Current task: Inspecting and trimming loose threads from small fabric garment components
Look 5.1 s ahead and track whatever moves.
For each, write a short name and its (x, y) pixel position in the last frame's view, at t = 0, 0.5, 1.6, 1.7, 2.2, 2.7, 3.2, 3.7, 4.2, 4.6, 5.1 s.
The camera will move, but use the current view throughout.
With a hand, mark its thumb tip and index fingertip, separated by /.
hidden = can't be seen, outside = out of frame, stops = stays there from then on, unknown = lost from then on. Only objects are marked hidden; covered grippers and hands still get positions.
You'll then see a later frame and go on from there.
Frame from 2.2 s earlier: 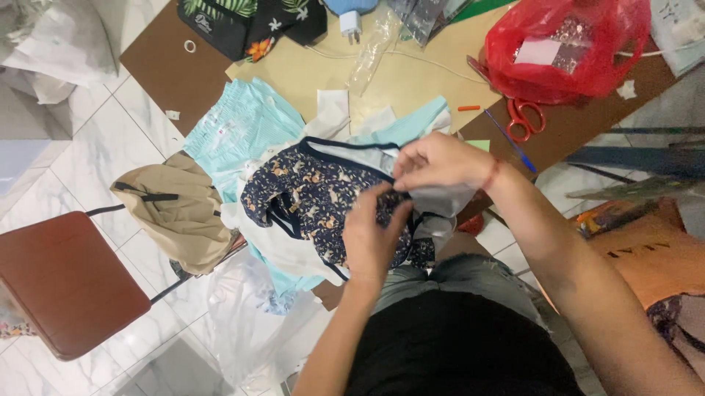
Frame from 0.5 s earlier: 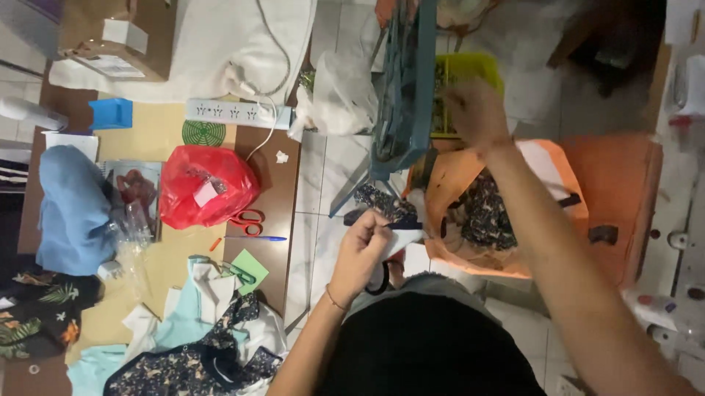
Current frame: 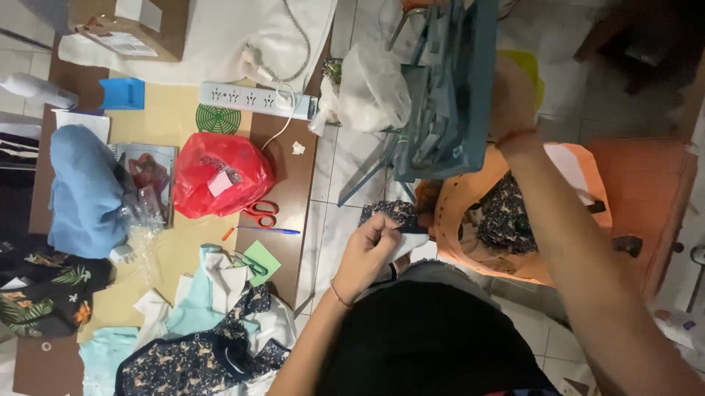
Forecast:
navy patterned baby bodysuit: (397, 225) (400, 207) (403, 206) (401, 207) (397, 209) (400, 211) (400, 210) (400, 211) (407, 201) (406, 183) (394, 172)
left hand: (406, 238)/(411, 238) (404, 221)/(406, 219) (403, 218)/(400, 225) (403, 219)/(404, 223) (403, 219)/(406, 219) (407, 221)/(409, 222) (404, 220)/(407, 218) (403, 212)/(406, 210) (405, 197)/(407, 194) (400, 177)/(398, 178) (399, 172)/(395, 178)
right hand: (474, 81)/(464, 79) (428, 185)/(426, 169) (506, 102)/(507, 99) (496, 107)/(498, 100) (417, 176)/(423, 161) (413, 178)/(420, 165) (421, 175)/(427, 164) (410, 180)/(417, 167) (417, 196)/(416, 196) (412, 164)/(416, 153) (417, 158)/(417, 154)

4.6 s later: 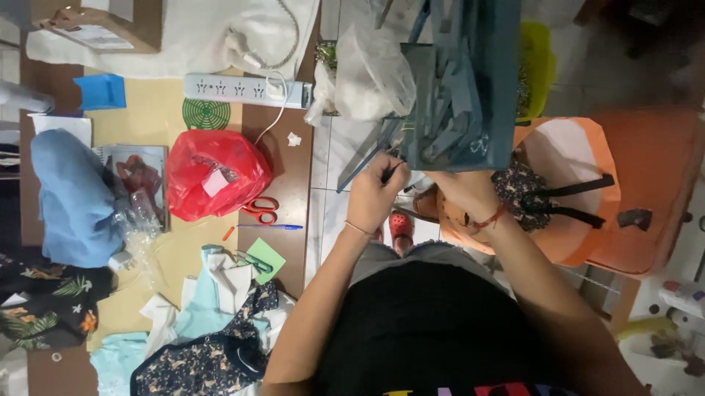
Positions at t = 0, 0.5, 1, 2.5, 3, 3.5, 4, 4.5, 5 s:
navy patterned baby bodysuit: (413, 176) (399, 165) (383, 148) (390, 272) outside outside (195, 390) (210, 374) (199, 384)
left hand: (405, 170)/(403, 170) (404, 164)/(399, 170) (400, 167)/(398, 167) (353, 303)/(350, 294) outside outside (190, 391)/(187, 384) (212, 372)/(194, 377) (199, 385)/(195, 385)
right hand: (419, 156)/(422, 143) (424, 150)/(424, 145) (421, 151)/(419, 144) (431, 254)/(432, 236) (347, 343)/(361, 328) (169, 361)/(156, 358) (225, 334)/(218, 336) (222, 352)/(226, 338) (213, 365)/(218, 355)

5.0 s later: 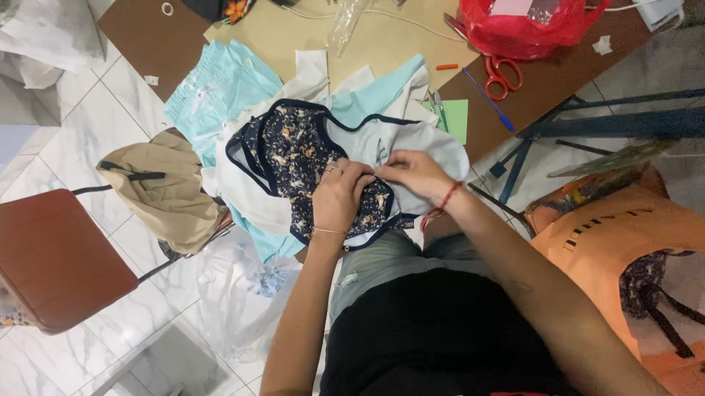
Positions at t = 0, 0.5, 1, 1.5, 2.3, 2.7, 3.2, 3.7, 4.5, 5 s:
navy patterned baby bodysuit: (358, 176) (360, 175) (356, 175) (355, 174) (347, 187) (355, 258) (344, 285) (312, 172) (325, 157) (327, 162)
left hand: (376, 178)/(370, 174) (388, 182)/(380, 177) (390, 182)/(381, 176) (387, 181)/(388, 169) (325, 160)/(309, 149) (273, 337)/(264, 329) (248, 305)/(239, 302) (287, 182)/(302, 173) (356, 201)/(365, 185) (354, 240)/(338, 240)
right hand: (378, 173)/(380, 168) (389, 181)/(390, 171) (390, 183)/(390, 170) (390, 177)/(389, 168) (392, 154)/(387, 113) (456, 244)/(477, 247) (470, 265)/(479, 265) (353, 165)/(348, 155) (416, 99)/(398, 94) (419, 101)/(401, 98)

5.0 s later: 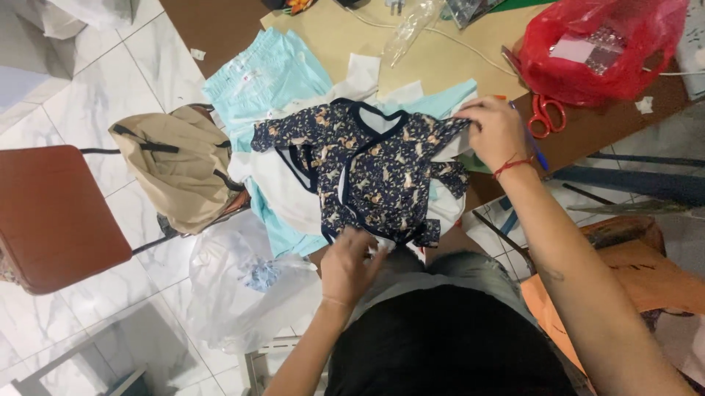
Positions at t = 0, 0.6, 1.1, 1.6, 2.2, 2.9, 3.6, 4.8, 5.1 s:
navy patterned baby bodysuit: (372, 167) (363, 171) (357, 169) (360, 173) (360, 171) (374, 174) (387, 181) outside outside
left hand: (389, 250)/(373, 247) (298, 173)/(299, 164) (310, 165)/(314, 156) (324, 161)/(319, 158) (323, 168)/(317, 163) (322, 166)/(318, 163) (327, 196)/(326, 185) outside outside
right hand: (472, 123)/(455, 117) (341, 176)/(331, 149) (334, 172)/(326, 164) (331, 164)/(329, 163) (325, 157)/(326, 155) (415, 122)/(412, 110) (476, 132)/(480, 118) outside outside

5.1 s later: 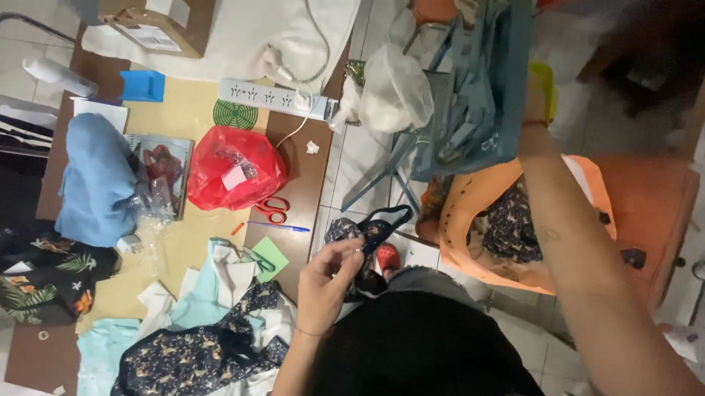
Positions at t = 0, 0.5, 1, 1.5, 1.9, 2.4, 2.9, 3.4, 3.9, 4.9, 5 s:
navy patterned baby bodysuit: (363, 242) (377, 232) (382, 230) (383, 233) (383, 234) (390, 230) (389, 226) (389, 226) (387, 208) (419, 211) (420, 205)
left hand: (359, 257)/(360, 244) (375, 239)/(373, 226) (377, 240)/(374, 226) (379, 241)/(377, 227) (381, 241)/(379, 227) (383, 231)/(380, 219) (386, 228)/(383, 217) (386, 224)/(382, 214) (389, 211)/(392, 204) (418, 206)/(421, 203) (421, 202)/(421, 199)
right hand: (471, 88)/(468, 75) (439, 180)/(440, 163) (468, 156)/(469, 151) (511, 121)/(514, 118) (523, 116)/(526, 126) (434, 167)/(438, 160) (425, 171)/(435, 157) (434, 189)/(441, 180) (399, 221)/(405, 207) (435, 207)/(432, 205) (438, 201)/(434, 198)

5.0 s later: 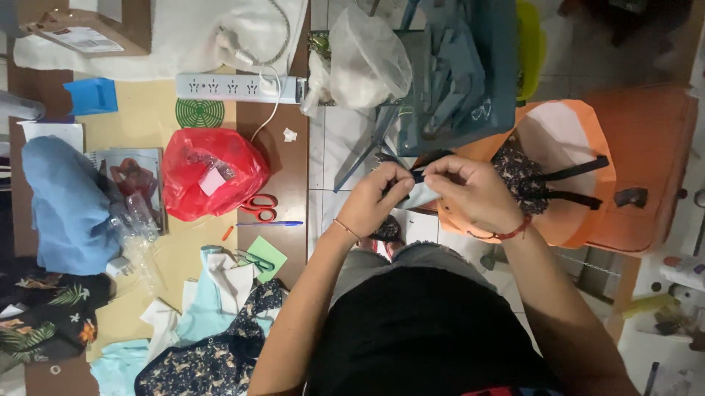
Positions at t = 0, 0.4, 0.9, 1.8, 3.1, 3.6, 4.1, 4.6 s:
navy patterned baby bodysuit: (412, 187) (403, 166) (400, 165) (396, 161) (422, 238) (440, 233) (445, 225) (441, 234)
left hand: (413, 184)/(412, 180) (403, 151)/(400, 150) (404, 147)/(401, 148) (398, 146)/(399, 147) (416, 246)/(421, 268) (426, 239)/(425, 242) (441, 250)/(442, 237) (450, 251)/(437, 243)
right hand: (431, 180)/(425, 177) (425, 130)/(426, 120) (419, 141)/(419, 133) (423, 151)/(428, 134) (434, 259)/(423, 237) (442, 237)/(436, 227) (448, 230)/(445, 239) (452, 233)/(446, 216)

